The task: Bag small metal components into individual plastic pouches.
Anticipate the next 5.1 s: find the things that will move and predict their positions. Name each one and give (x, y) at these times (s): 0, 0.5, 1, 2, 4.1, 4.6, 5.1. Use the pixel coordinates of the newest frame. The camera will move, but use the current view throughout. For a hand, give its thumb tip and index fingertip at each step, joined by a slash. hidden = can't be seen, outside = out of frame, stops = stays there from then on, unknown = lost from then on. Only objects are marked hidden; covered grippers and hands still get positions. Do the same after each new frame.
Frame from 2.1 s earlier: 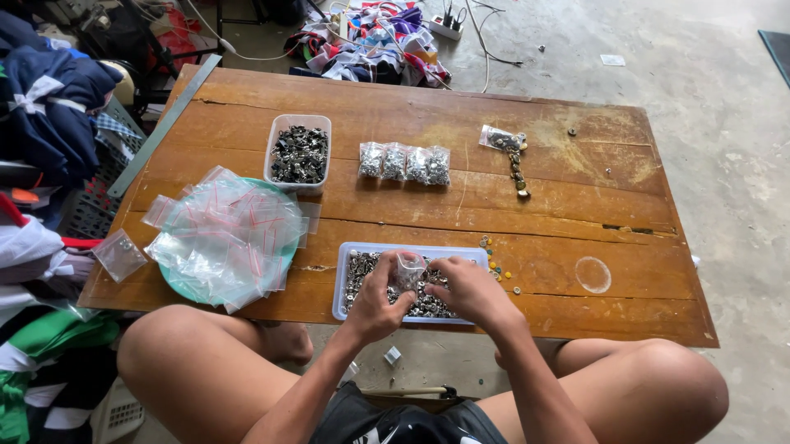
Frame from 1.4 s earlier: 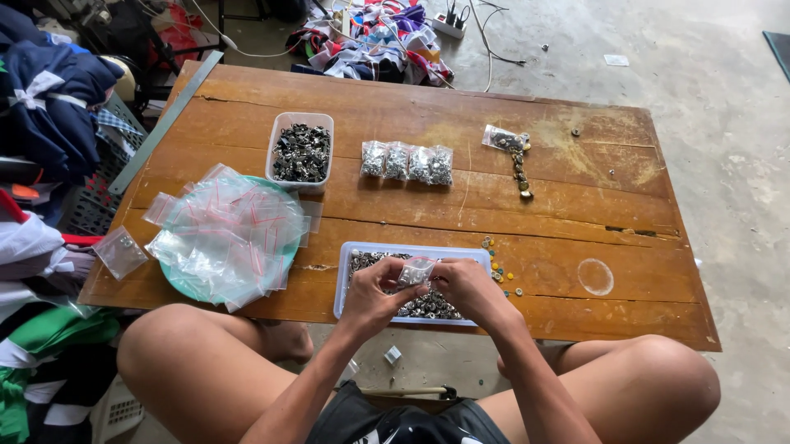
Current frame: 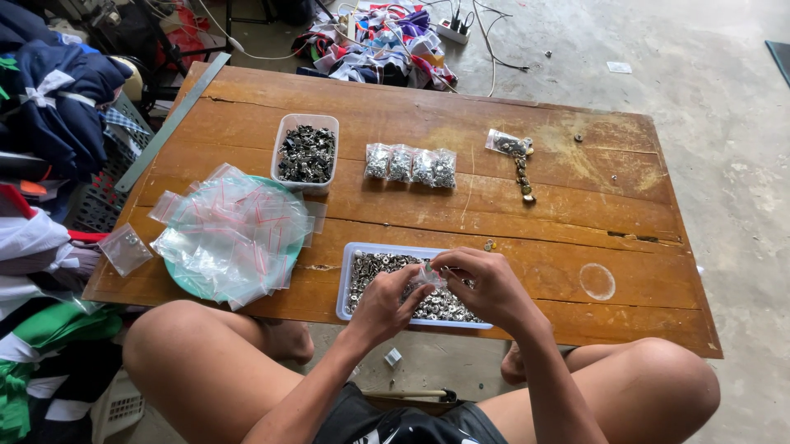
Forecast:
small clear zip pouch of metal parts: (422, 280) (421, 281) (420, 281) (416, 287) (400, 273) (405, 274) (400, 268)
left hand: (432, 288)/(431, 274) (435, 291)/(434, 273) (433, 290)/(433, 273) (440, 306)/(439, 276) (426, 285)/(418, 276) stops
right hand: (445, 278)/(428, 267) (443, 276)/(430, 263) (443, 271)/(433, 261) (435, 283)/(424, 279) (465, 247)/(397, 276) (462, 229)/(416, 247) unknown

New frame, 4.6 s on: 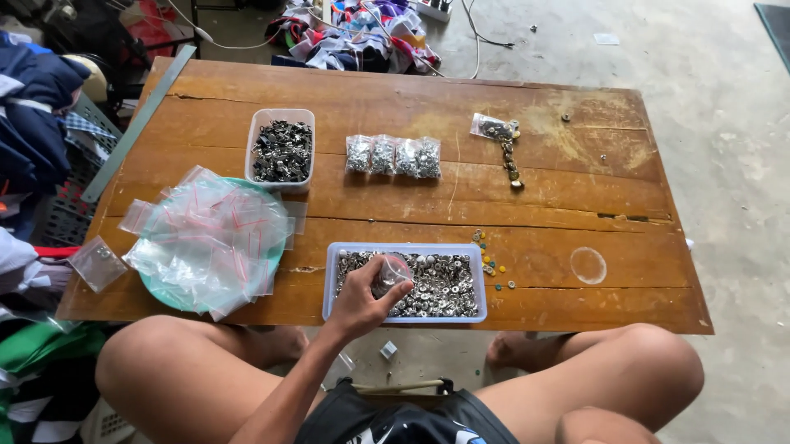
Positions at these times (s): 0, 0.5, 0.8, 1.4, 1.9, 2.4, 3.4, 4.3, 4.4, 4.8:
small clear zip pouch of metal parts: (391, 274) (386, 268) (392, 278) (381, 271) (389, 277) (394, 283) (400, 290) (395, 284) (395, 284) (403, 290)
left hand: (416, 289)/(406, 278) (413, 285)/(404, 274) (417, 291)/(408, 279) (407, 277)/(398, 264) (414, 282)/(401, 261) (419, 293)/(406, 265) (419, 296)/(417, 279) stops

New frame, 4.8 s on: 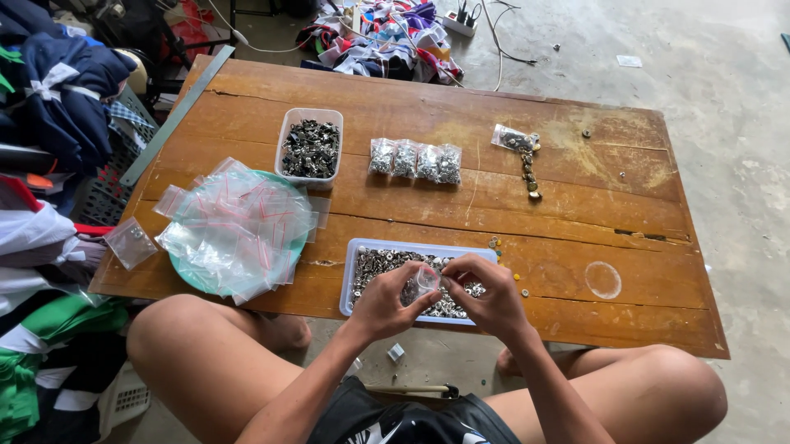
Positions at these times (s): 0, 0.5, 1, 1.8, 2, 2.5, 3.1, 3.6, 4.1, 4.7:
small clear zip pouch of metal parts: (421, 285) (415, 278) (411, 270) (421, 288) (421, 288) (418, 269) (418, 271) (419, 270) (417, 275) (424, 291)
left hand: (439, 297)/(433, 274) (432, 283)/(431, 271) (430, 276)/(423, 269) (443, 298)/(434, 273) (443, 303)/(436, 274) (430, 287)/(425, 252) (439, 290)/(428, 260) (437, 286)/(425, 268) (442, 286)/(432, 271) (442, 303)/(435, 279)
right hand: (443, 280)/(442, 271) (448, 269)/(439, 261) (437, 287)/(435, 286) (437, 284)/(428, 277) (435, 279)/(427, 272) (434, 295)/(430, 279) (438, 288)/(434, 281) (444, 283)/(438, 280) (448, 273)/(441, 266) (437, 276)/(427, 273)

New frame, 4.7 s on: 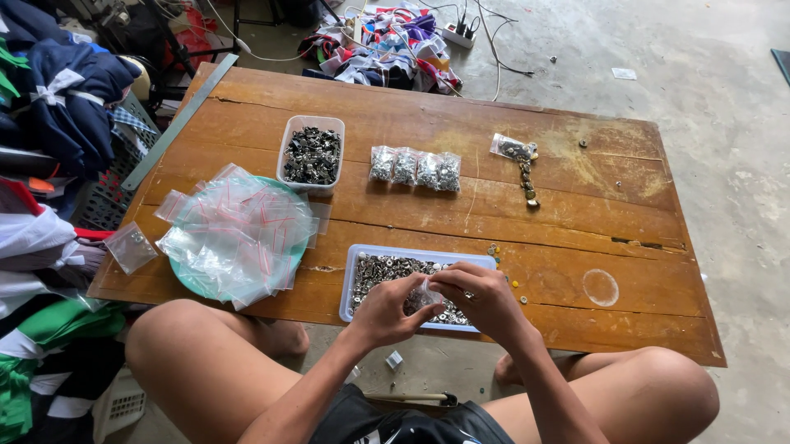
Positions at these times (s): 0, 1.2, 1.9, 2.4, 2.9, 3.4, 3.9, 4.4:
small clear zip pouch of metal parts: (423, 297) (410, 280) (410, 283) (420, 290) (412, 278) (407, 278) (376, 263) (356, 269)
left hand: (442, 310)/(435, 286) (433, 286)/(424, 274) (432, 292)/(424, 276) (440, 301)/(434, 279) (435, 285)/(428, 273) (428, 277)/(422, 270) (397, 262)/(392, 254) (372, 256)/(366, 245)
right hand: (437, 282)/(427, 280) (437, 294)/(433, 293) (441, 277)/(433, 273) (441, 284)/(432, 280) (445, 286)/(438, 266) (436, 291)/(428, 283) (414, 294)/(406, 276) (394, 316)/(389, 299)

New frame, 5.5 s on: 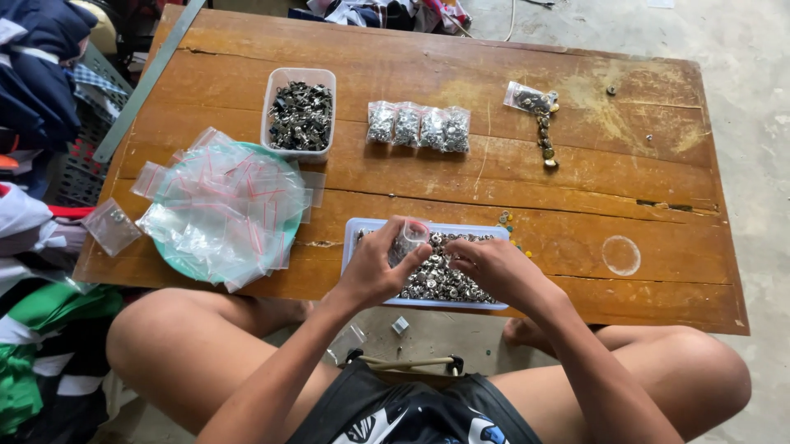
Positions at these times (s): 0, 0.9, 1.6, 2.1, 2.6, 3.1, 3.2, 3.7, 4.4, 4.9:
small clear zip pouch of metal parts: (409, 242) (421, 261) (416, 253) (417, 252) (425, 260) (425, 259) (424, 257) (410, 238) (418, 243) (420, 261)
left hand: (432, 251)/(425, 235) (444, 270)/(436, 247) (439, 259)/(429, 242) (436, 257)/(428, 243) (443, 268)/(436, 246) (442, 270)/(436, 248) (442, 269)/(436, 248) (422, 255)/(416, 218) (434, 258)/(428, 237) (445, 275)/(437, 254)
right hand: (455, 263)/(448, 259) (442, 245)/(433, 235) (441, 270)/(444, 269) (452, 261)/(446, 260) (454, 251)/(440, 242) (459, 245)/(443, 233) (463, 242)/(447, 231) (442, 274)/(437, 264) (456, 252)/(443, 244) (442, 254)/(428, 243)

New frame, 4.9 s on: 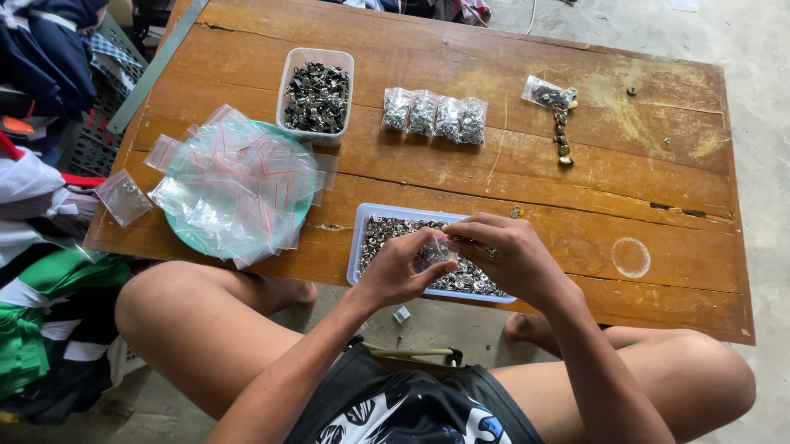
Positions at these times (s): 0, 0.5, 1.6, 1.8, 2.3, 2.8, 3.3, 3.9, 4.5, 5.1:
small clear zip pouch of metal parts: (432, 253) (429, 247) (424, 242) (424, 242) (434, 250) (434, 249) (421, 233) (430, 244) (431, 252) (427, 247)
left hand: (457, 269)/(450, 247) (453, 265)/(446, 239) (450, 254)/(438, 231) (450, 253)/(439, 235) (455, 264)/(447, 241) (455, 262)/(450, 247) (435, 249)/(432, 217) (449, 253)/(447, 230) (456, 265)/(450, 246) (451, 255)/(446, 240)
right hand: (457, 247)/(442, 235) (476, 241)/(462, 228) (468, 251)/(452, 241) (465, 250)/(455, 246) (453, 240)/(439, 221) (462, 230)/(449, 208) (455, 261)/(445, 253) (472, 250)/(459, 238) (456, 253)/(440, 236) (477, 248)/(462, 234)

